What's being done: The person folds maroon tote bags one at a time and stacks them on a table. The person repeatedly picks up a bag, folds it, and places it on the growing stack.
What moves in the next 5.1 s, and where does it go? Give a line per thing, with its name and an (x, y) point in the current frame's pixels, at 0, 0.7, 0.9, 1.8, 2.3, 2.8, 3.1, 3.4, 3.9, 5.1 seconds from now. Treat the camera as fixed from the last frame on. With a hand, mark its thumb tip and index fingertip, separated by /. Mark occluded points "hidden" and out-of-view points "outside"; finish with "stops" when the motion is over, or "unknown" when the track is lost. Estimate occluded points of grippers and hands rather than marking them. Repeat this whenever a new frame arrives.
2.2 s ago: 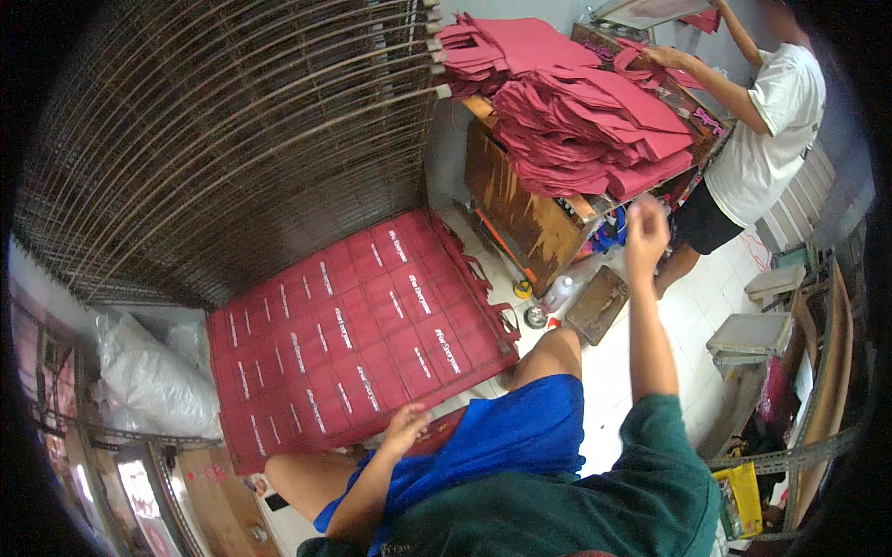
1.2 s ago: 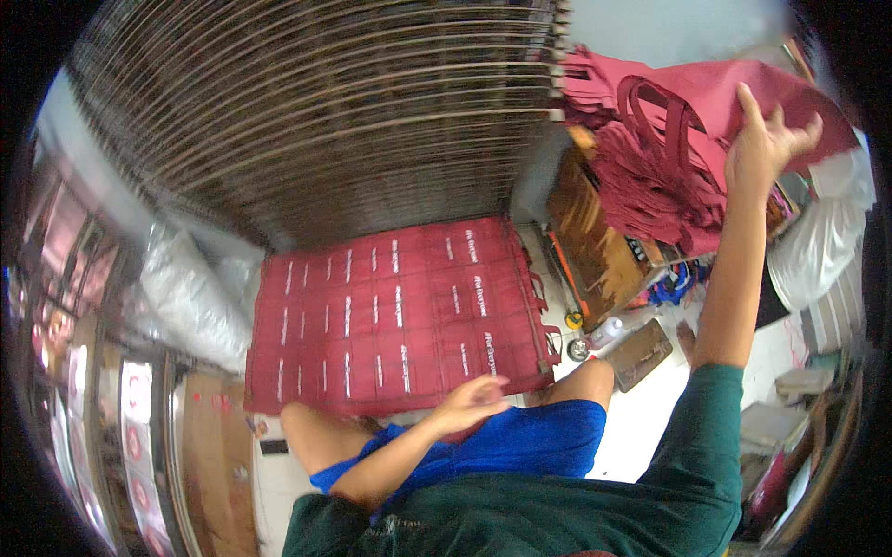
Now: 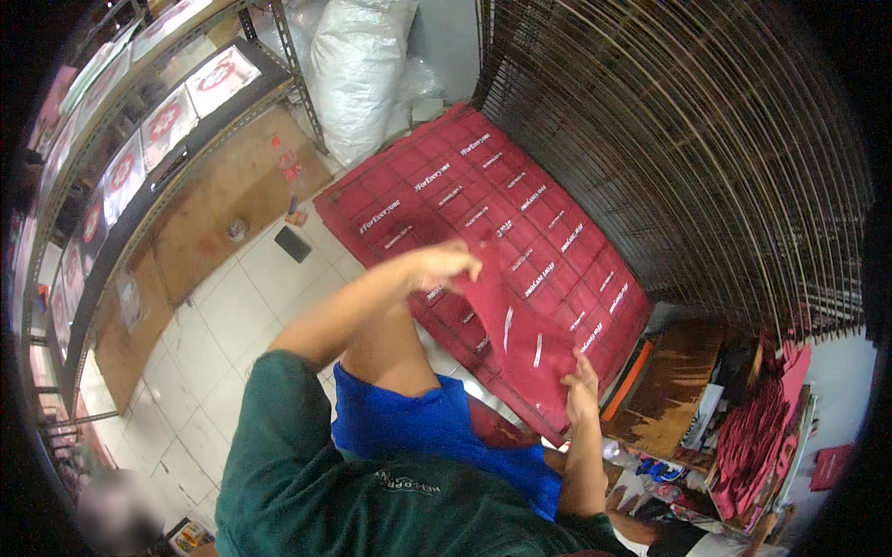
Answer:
maroon printed tote bag: (527, 341) (466, 107) (482, 140) (481, 147) (475, 142) stops
maroon printed tote bag: hidden hidden hidden hidden hidden (802, 458) (763, 467) (767, 466) (712, 544) (582, 354)
left hand: (478, 274)/(486, 268) (484, 194)/(464, 184) (500, 188)/(486, 181) (529, 210)/(521, 206) (516, 209)/(510, 206) (509, 231)/(503, 229) (508, 271)/(504, 267) (495, 310)/(491, 304) (600, 373)/(592, 388) (535, 332)/(550, 317)
right hand: (564, 380)/(577, 346) (491, 159)/(514, 143) (503, 179)/(517, 168) (509, 188)/(522, 181) (547, 274)/(560, 263) (745, 460)/(753, 460) (757, 521)/(755, 503) (751, 494)/(757, 492) (710, 513)/(750, 453) (562, 422)/(541, 410)

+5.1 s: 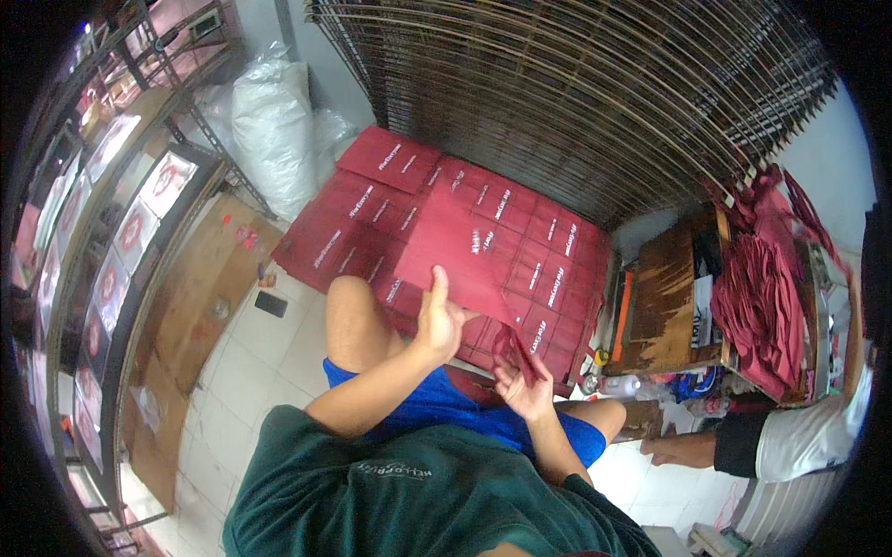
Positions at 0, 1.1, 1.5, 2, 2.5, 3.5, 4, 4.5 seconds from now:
maroon printed tote bag: (463, 258) (454, 163) (459, 185) (457, 184) stops
left hand: (435, 266)/(457, 256) (425, 191)/(412, 194) (471, 213)/(457, 196) (477, 218)/(464, 203) (471, 220)/(458, 205) (466, 266)/(462, 247) (468, 254)/(465, 240) (465, 258)/(462, 245)
right hand: (538, 359)/(513, 354) (517, 224)/(523, 219) (511, 226)/(518, 224) (512, 223)/(523, 220) (506, 227)/(522, 226) (551, 269)/(551, 272) (540, 223)/(539, 231) (532, 228)/(533, 234)

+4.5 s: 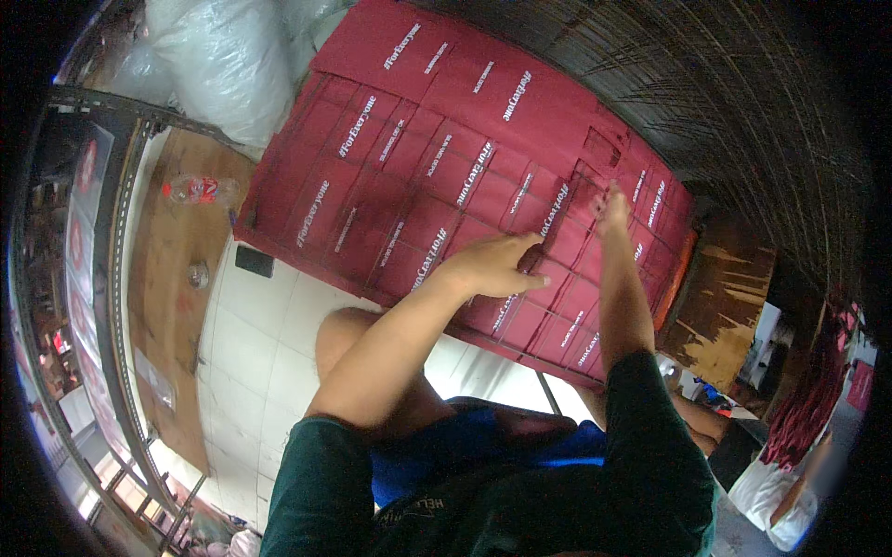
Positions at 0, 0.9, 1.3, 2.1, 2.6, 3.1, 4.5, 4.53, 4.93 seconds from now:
maroon printed tote bag: hidden hidden hidden (842, 364) (843, 375) (831, 400) (576, 438) (575, 434) (624, 311)
left hand: (544, 282)/(534, 235) (494, 160)/(471, 149) (483, 127)/(455, 118) (467, 169)/(456, 150) (408, 276)/(400, 244) (488, 398)/(487, 362) (521, 424)/(529, 364) (520, 419)/(524, 359) (552, 296)/(565, 215)
right hand: (613, 178)/(609, 179) (577, 479)/(573, 452) (600, 473)/(620, 446) (692, 442)/(703, 439) (814, 424)/(826, 419) (828, 440)/(834, 434) (618, 432)/(618, 414) (615, 430)/(617, 411) (659, 354)/(656, 338)

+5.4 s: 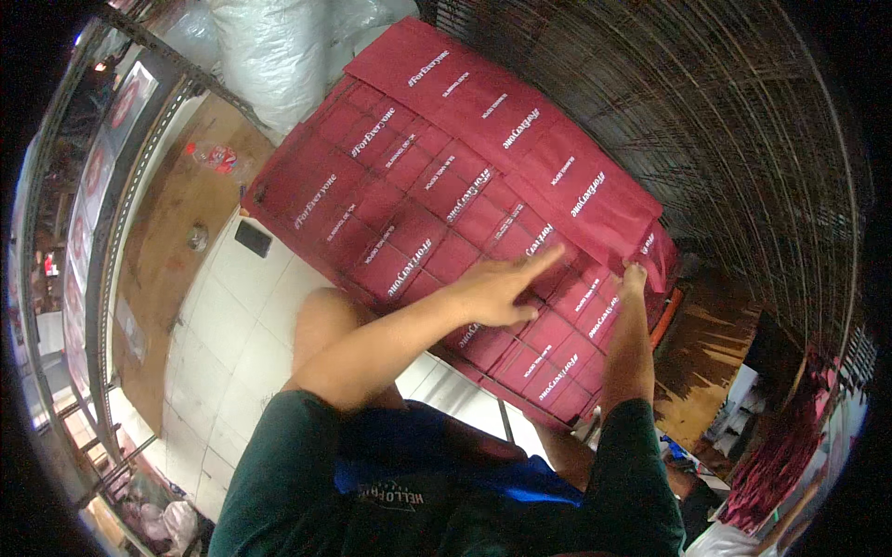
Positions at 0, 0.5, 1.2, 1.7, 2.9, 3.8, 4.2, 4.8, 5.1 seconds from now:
maroon printed tote bag: hidden hidden hidden hidden hidden (806, 458) (819, 443) (819, 432) hidden
left hand: (535, 313)/(559, 241) (518, 314)/(539, 261) (520, 319)/(540, 265) (516, 320)/(535, 270) (459, 423)/(474, 382) (462, 387)/(462, 352) (463, 391)/(461, 354) (468, 391)/(459, 371) (481, 404)/(481, 382)
right hand: (626, 260)/(629, 261) (620, 242)/(628, 238) (622, 245)/(622, 247) (610, 273)/(625, 275) (590, 419)/(607, 412) (773, 489)/(780, 496) (788, 475)/(799, 479) (793, 468)/(801, 462) unknown

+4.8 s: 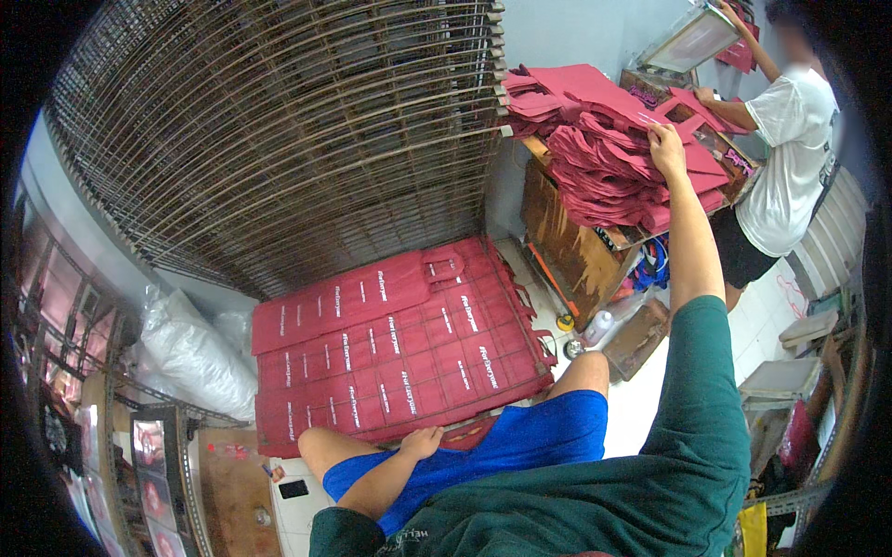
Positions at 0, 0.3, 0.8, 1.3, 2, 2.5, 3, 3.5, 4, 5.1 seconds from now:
maroon printed tote bag: (613, 106) (623, 89) (613, 271) (493, 340) (464, 322) (454, 270) (458, 277) (461, 277) (464, 279) (455, 265)
left hand: (442, 429)/(437, 429) (452, 426)/(447, 418) (447, 336)/(522, 325) (426, 405)/(426, 363) (408, 353)/(393, 326) (345, 449)/(324, 431) (334, 439)/(319, 431) (332, 441)/(318, 434) (333, 440)/(319, 433) (386, 435)/(371, 421)
right hand: (651, 133)/(649, 121) (682, 64)/(682, 52) (705, 198)/(701, 166) (603, 338)/(596, 334) (535, 296)/(535, 284) (511, 272)/(516, 264) (512, 268)/(512, 261) (516, 270)/(518, 267) (518, 280)/(527, 279) (693, 166)/(709, 153)

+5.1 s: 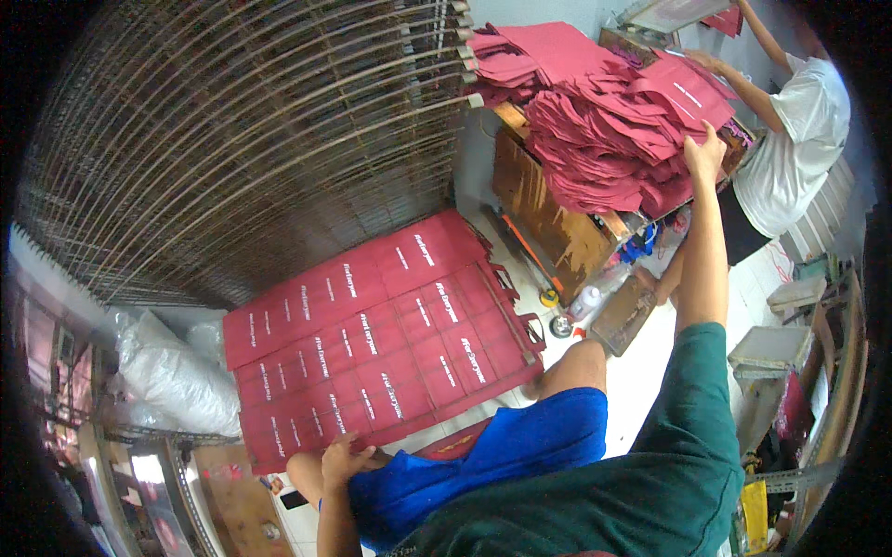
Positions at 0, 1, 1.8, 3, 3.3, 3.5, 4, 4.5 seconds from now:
maroon printed tote bag: (686, 95) (627, 96) (342, 407) (223, 380) (263, 386) (264, 385) stops
left hand: (373, 450)/(355, 435) (439, 435)/(416, 403) (334, 423)/(326, 410) (235, 410)/(214, 438) (272, 373)/(245, 367) (275, 368)/(249, 355) (282, 364)/(266, 352) (282, 362)/(268, 352)
right hand: (687, 135)/(704, 120) (680, 90)/(669, 67) (497, 344)/(501, 341) (273, 390)/(267, 362) (302, 385)/(294, 361) (307, 388)/(302, 365) stops

